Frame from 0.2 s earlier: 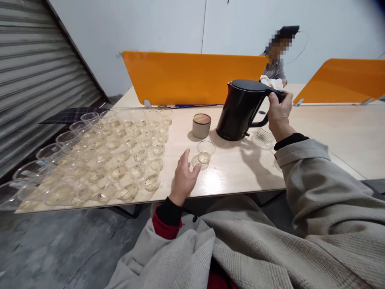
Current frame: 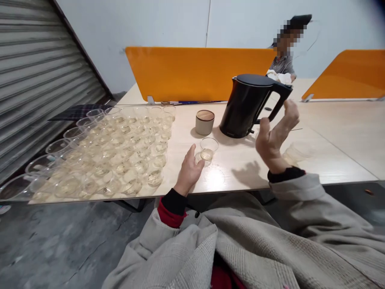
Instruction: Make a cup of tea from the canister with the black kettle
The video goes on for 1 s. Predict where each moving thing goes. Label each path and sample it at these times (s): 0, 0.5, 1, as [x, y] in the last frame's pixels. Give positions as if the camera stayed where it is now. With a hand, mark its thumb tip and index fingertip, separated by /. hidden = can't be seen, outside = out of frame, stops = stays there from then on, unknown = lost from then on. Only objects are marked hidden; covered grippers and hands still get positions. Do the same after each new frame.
left hand: [202, 159]/[195, 144] [203, 165]/[203, 146] [196, 160]/[196, 146]
right hand: [266, 117]/[284, 100] [222, 153]/[211, 141] [222, 156]/[223, 143]

